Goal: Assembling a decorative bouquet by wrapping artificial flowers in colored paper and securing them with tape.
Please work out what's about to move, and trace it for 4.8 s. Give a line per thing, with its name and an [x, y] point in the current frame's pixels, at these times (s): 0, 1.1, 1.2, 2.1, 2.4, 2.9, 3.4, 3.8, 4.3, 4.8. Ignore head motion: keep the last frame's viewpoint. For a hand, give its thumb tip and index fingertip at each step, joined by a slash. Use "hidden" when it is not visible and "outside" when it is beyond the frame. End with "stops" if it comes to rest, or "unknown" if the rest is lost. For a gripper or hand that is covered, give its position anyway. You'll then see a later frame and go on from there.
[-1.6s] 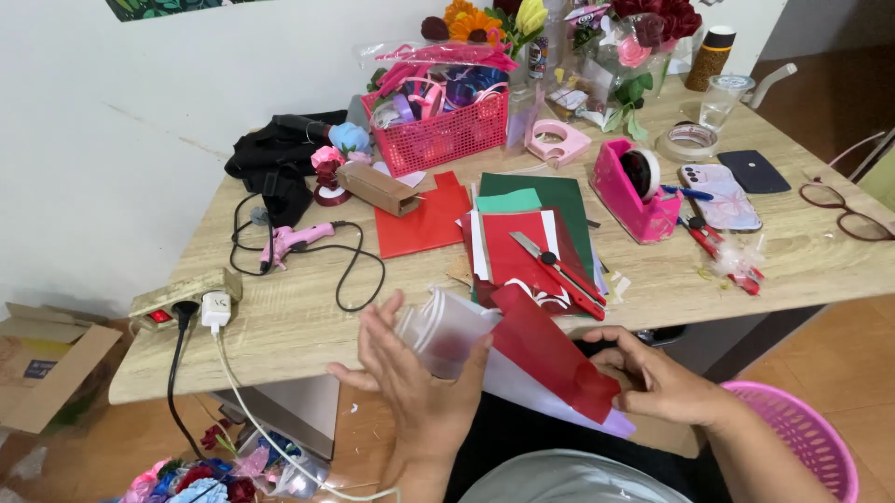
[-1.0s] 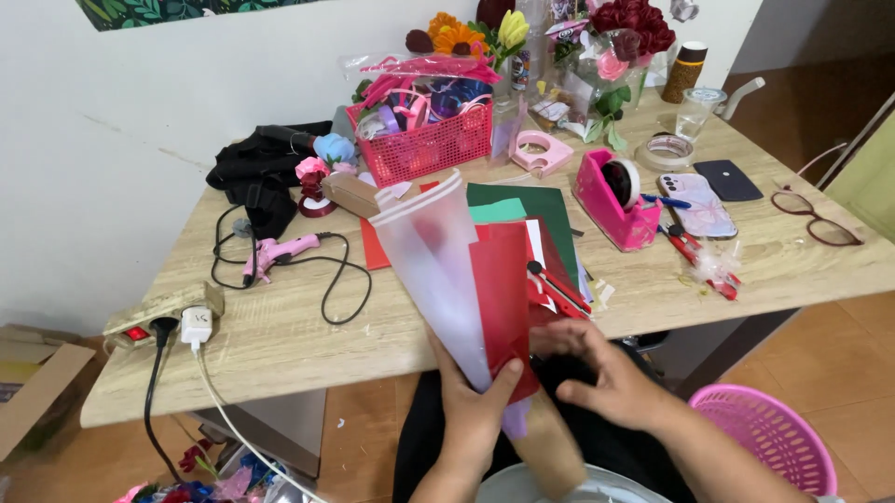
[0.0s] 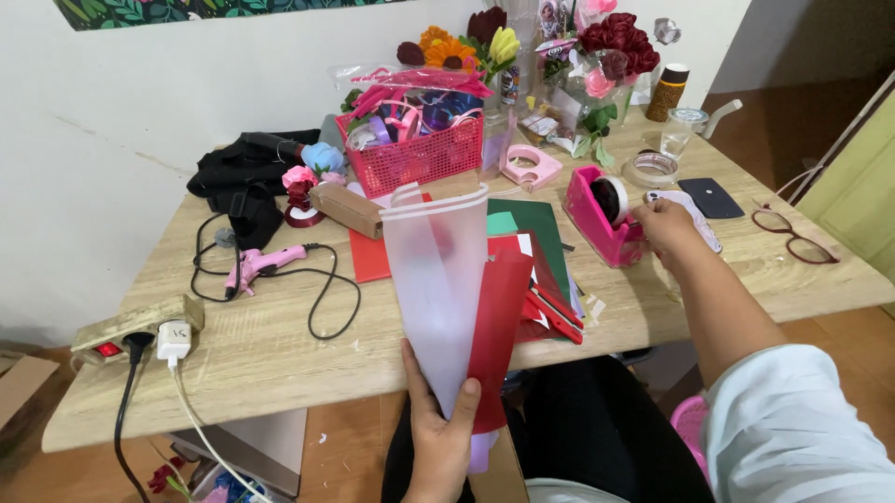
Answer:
paper-wrapped artificial flower bouquet: [454, 335] [457, 331] [456, 329] [452, 325] [444, 324] [450, 336] [457, 337] [466, 332] [462, 335] [485, 321]
left hand: [472, 381]/[402, 344] [471, 375]/[403, 337] [470, 376]/[402, 338] [470, 373]/[396, 340] [462, 376]/[376, 341] [474, 382]/[386, 341] [479, 388]/[390, 342] [475, 386]/[391, 343] [418, 399]/[469, 362] [426, 372]/[443, 334]
right hand: [636, 209]/[639, 216] [641, 231]/[642, 226] [642, 233]/[641, 227] [627, 223]/[627, 226] [589, 272]/[585, 255] [487, 370]/[474, 336] [483, 325]/[500, 334] [498, 259]/[529, 260] [557, 313]/[560, 276] [512, 447]/[509, 351]

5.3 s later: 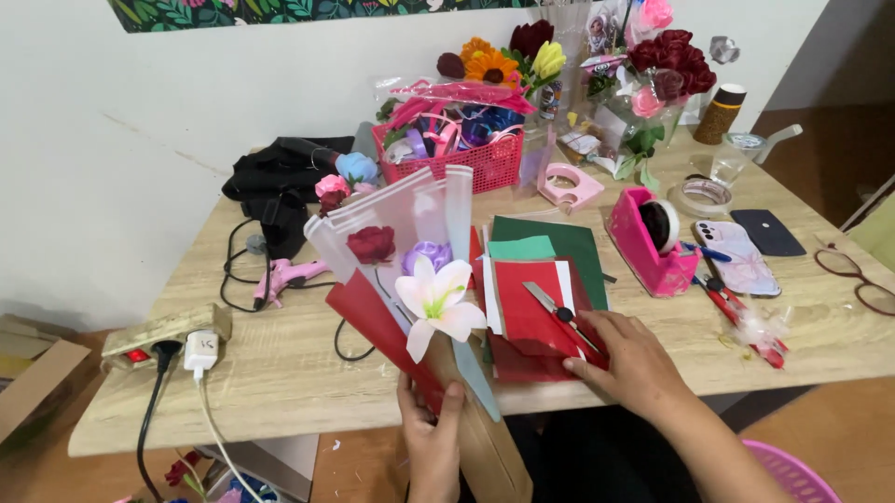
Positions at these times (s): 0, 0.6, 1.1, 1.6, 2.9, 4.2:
paper-wrapped artificial flower bouquet: [427, 328] [454, 311] stops
dark red wrapping sheet: [538, 342] [538, 342] [536, 334] [529, 340] [571, 379] [575, 386]
red utility knife: [564, 317] [558, 311] [598, 370] [572, 303] [592, 291] hidden
small red and white paper sheets: [529, 298] [534, 299] [567, 293] [548, 285] [564, 277] [570, 309]
left hand: [453, 385]/[408, 363] [461, 361]/[417, 320] [552, 402]/[552, 375] [522, 385]/[516, 358] [493, 396]/[504, 377] [533, 411]/[521, 375]
right hand: [567, 363]/[579, 314] [571, 356]/[549, 320] [569, 332]/[574, 314] [551, 349]/[553, 313] [580, 370]/[590, 287] [629, 394]/[634, 343]

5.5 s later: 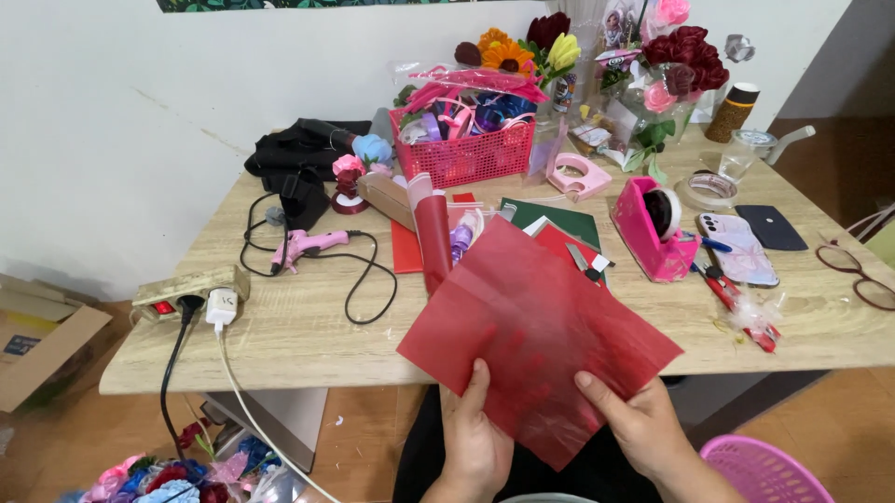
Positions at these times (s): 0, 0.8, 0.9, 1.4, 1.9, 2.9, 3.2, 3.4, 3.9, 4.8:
paper-wrapped artificial flower bouquet: [443, 251] [443, 251] [443, 251] [447, 277] [503, 300] [497, 302] [493, 308] [501, 312] [544, 312] [495, 319]
dark red wrapping sheet: [538, 335] [543, 354] [553, 354] [609, 283] [597, 262] [536, 310] [522, 308] [548, 304] [642, 318] [477, 291]
left hand: [480, 358]/[475, 322] [545, 368]/[545, 341] [551, 366]/[544, 328] [477, 353]/[405, 313] [546, 413]/[474, 353] [544, 406]/[491, 342] [557, 413]/[495, 340] [561, 411]/[504, 345] [571, 416]/[516, 353] [511, 387]/[519, 367]
right hand: [583, 378]/[582, 349] [586, 433]/[583, 332] [571, 407]/[566, 349] [586, 339]/[594, 325] [544, 336]/[552, 307] [540, 394]/[534, 349] [544, 392]/[536, 349] [544, 390]/[541, 357] [562, 390]/[560, 372] [599, 336]/[598, 300]

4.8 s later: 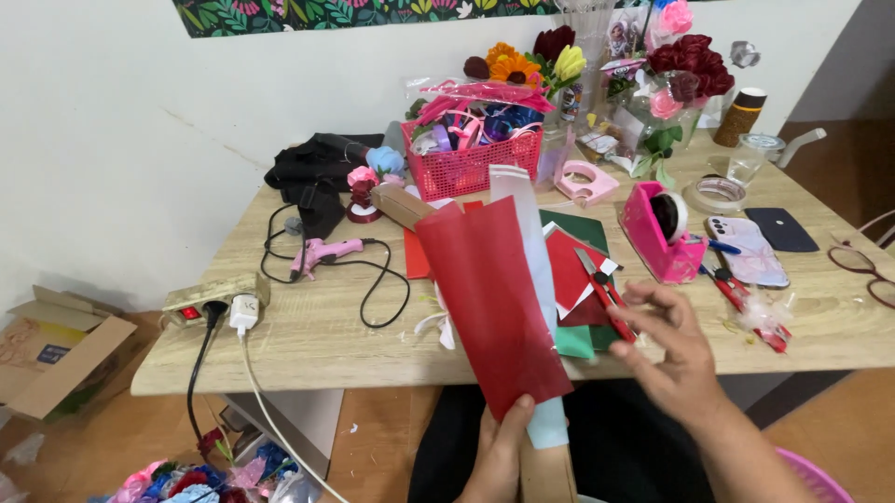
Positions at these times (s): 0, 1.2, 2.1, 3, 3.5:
left hand: [528, 396]/[535, 376] [535, 397]/[530, 369] [532, 397]/[524, 363] [533, 410]/[555, 380] [522, 397]/[516, 362]
right hand: [615, 344]/[614, 308] [685, 238]/[689, 243] [669, 253]/[668, 258] [562, 362]/[588, 318] [578, 342]/[599, 333]

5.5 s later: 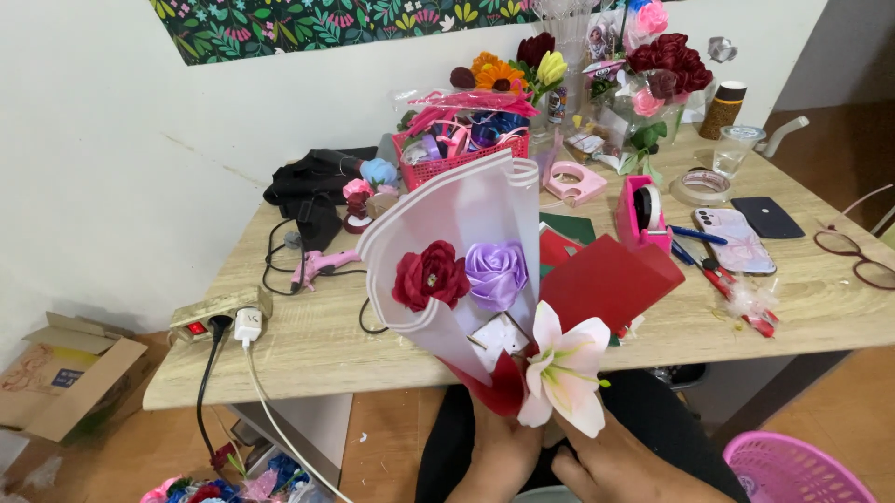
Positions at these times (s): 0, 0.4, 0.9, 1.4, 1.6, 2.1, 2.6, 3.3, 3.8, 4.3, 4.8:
paper-wrapped artificial flower bouquet: [496, 328] [515, 330] [517, 341] [484, 336] [512, 333] [460, 329] [454, 287] [451, 305] [457, 300] [463, 295] [463, 291]
dark red wrapping sheet: [604, 293] [621, 302] [611, 298] [522, 314] [595, 317] [493, 309] [425, 251] [434, 286] [453, 282] [473, 278] [473, 277]
red utility knife: [583, 268] [583, 268] [583, 268] [583, 268] [583, 268] [583, 268] [583, 268] [597, 294] [577, 298] stops
stack of green craft papers: [568, 229] [568, 229] [568, 229] [568, 229] [568, 229] [608, 268] [544, 241] [552, 248] stops
left hand: [546, 484]/[512, 425] [566, 404]/[509, 342] [568, 417]/[520, 354] [524, 412]/[521, 364] [543, 426]/[541, 369] [502, 398]/[493, 356] [475, 332]/[495, 301] [476, 339]/[481, 325] unknown
right hand: [561, 449]/[535, 386] [618, 375]/[615, 326] [612, 319]/[610, 285] [568, 341]/[554, 313] [566, 321]/[557, 314] [649, 266]/[698, 247] [548, 336]/[538, 289] [605, 330]/[616, 307] [662, 225]/[674, 232] [677, 229]/[675, 239] [674, 234]/[668, 247]

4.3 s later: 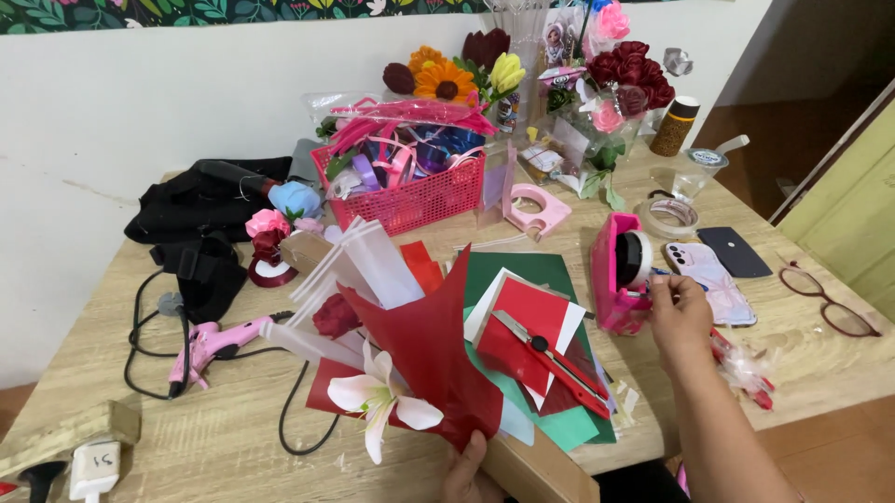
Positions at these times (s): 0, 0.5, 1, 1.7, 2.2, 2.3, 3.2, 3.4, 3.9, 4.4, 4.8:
paper-wrapped artificial flower bouquet: [420, 377] [419, 374] [421, 373] [436, 392] [447, 425] [451, 426] [549, 474] [552, 465] [588, 462] [599, 451] [569, 449]
dark red wrapping sheet: [431, 352] [431, 352] [426, 347] [442, 345] [511, 351] [518, 335] [646, 355] [658, 345] [736, 386] [753, 405] [617, 439]
pink tape dispenser: [621, 274] [615, 264] [617, 265] [626, 277] [631, 279] [636, 280] [809, 434] stops
left hand: [478, 428]/[469, 400] [479, 430]/[471, 396] [477, 428]/[463, 388] [494, 472]/[488, 415] outside/[466, 438] outside/[454, 438] outside/[545, 485] outside/[541, 478] outside/[557, 484] outside/[587, 502] outside
right hand: [656, 277]/[653, 287] [656, 285]/[651, 302] [643, 294]/[642, 297] [639, 283]/[634, 288] [631, 297]/[633, 300] [625, 292]/[621, 297] outside outside outside/[586, 460] outside/[595, 464] outside/[591, 470]

